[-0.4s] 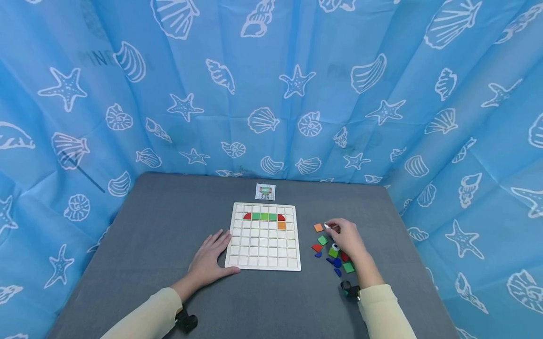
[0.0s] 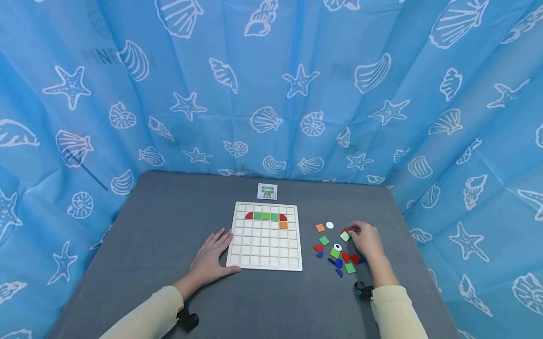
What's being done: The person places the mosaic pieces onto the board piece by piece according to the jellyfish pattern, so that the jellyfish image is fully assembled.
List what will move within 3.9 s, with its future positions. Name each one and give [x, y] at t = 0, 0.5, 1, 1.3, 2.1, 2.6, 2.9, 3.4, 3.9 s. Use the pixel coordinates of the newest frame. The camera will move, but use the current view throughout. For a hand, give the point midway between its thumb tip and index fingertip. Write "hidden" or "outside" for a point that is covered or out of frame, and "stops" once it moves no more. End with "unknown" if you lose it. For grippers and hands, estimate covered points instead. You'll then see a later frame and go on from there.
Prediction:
red quarter-circle tile: [345, 231] [342, 231] [342, 233] [345, 232] [320, 225] [291, 228] [286, 232] stops
right hand: [354, 230] [350, 233] [347, 233] [348, 235] [322, 227] [294, 230] [289, 235] [286, 234] [297, 233]

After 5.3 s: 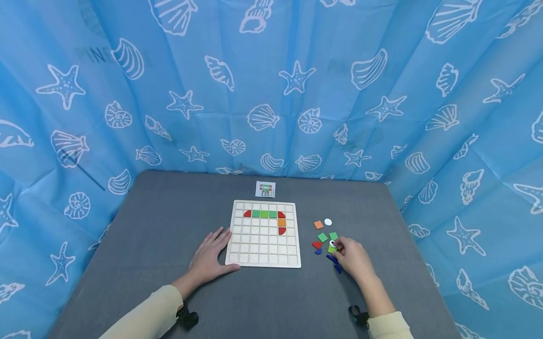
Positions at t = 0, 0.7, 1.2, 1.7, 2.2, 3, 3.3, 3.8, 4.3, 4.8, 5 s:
green square tile: [333, 235] [334, 238] [334, 233] [315, 225] [287, 222] [273, 230] stops
right hand: [339, 251] [339, 239] [339, 234] [319, 226] [291, 225] [276, 232] [277, 232] [288, 232] [312, 242] [337, 250] [339, 250]

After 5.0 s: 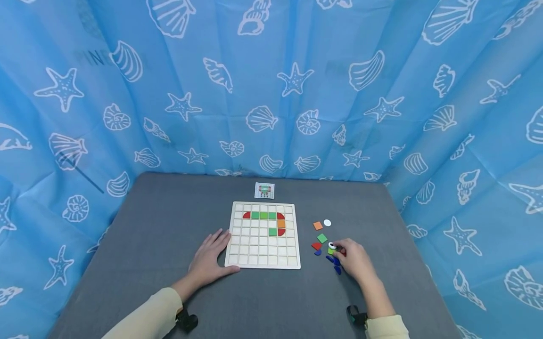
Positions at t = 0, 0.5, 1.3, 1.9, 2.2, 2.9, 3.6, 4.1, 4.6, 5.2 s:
lime green square tile: [331, 251] [331, 251] [329, 245] [299, 227] [285, 224] [263, 232] stops
right hand: [338, 250] [341, 250] [334, 247] [304, 229] [289, 227] [267, 232] [276, 230] [300, 228] [326, 233] [324, 237]

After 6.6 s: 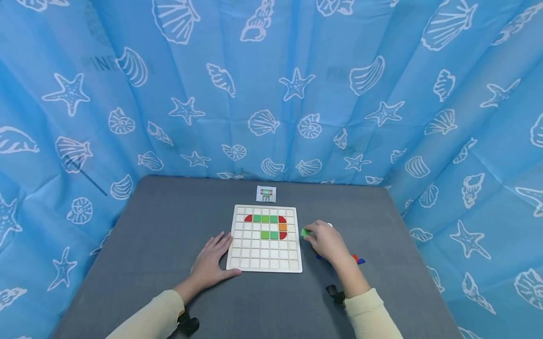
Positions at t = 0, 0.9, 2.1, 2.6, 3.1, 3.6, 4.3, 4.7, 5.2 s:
green square tile: [304, 233] [263, 232] [256, 234] stops
red quarter-circle tile: [318, 249] [318, 249] [318, 249] [318, 249] [318, 248] [318, 248] [315, 242] [311, 239] [291, 230]
right hand: [310, 234] [268, 233] [260, 236] [274, 237] [305, 239] [320, 249] [318, 245] [315, 243] [295, 235]

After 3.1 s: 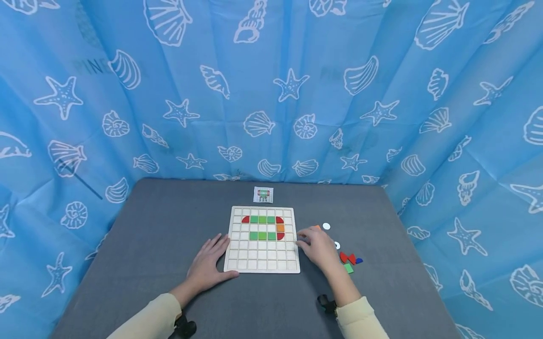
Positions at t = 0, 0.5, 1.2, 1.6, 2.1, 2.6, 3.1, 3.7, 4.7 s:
red quarter-circle tile: [315, 249] [315, 248] [312, 242] [308, 240] [287, 231] [264, 230] [248, 232] [244, 234] [244, 235]
right hand: [302, 240] [318, 249] [315, 245] [312, 243] [292, 235] [267, 233] [252, 234] [248, 236] [270, 231]

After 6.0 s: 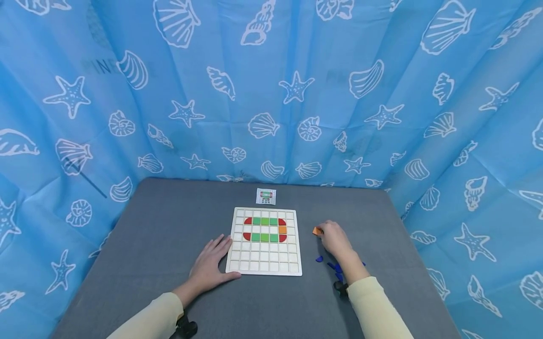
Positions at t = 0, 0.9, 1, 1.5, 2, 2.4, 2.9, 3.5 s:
orange square tile: [317, 231] [283, 222] [281, 222] [255, 224] [247, 228] stops
right hand: [324, 232] [290, 223] [286, 223] [260, 225] [254, 229] [252, 228] [263, 227] [292, 229]

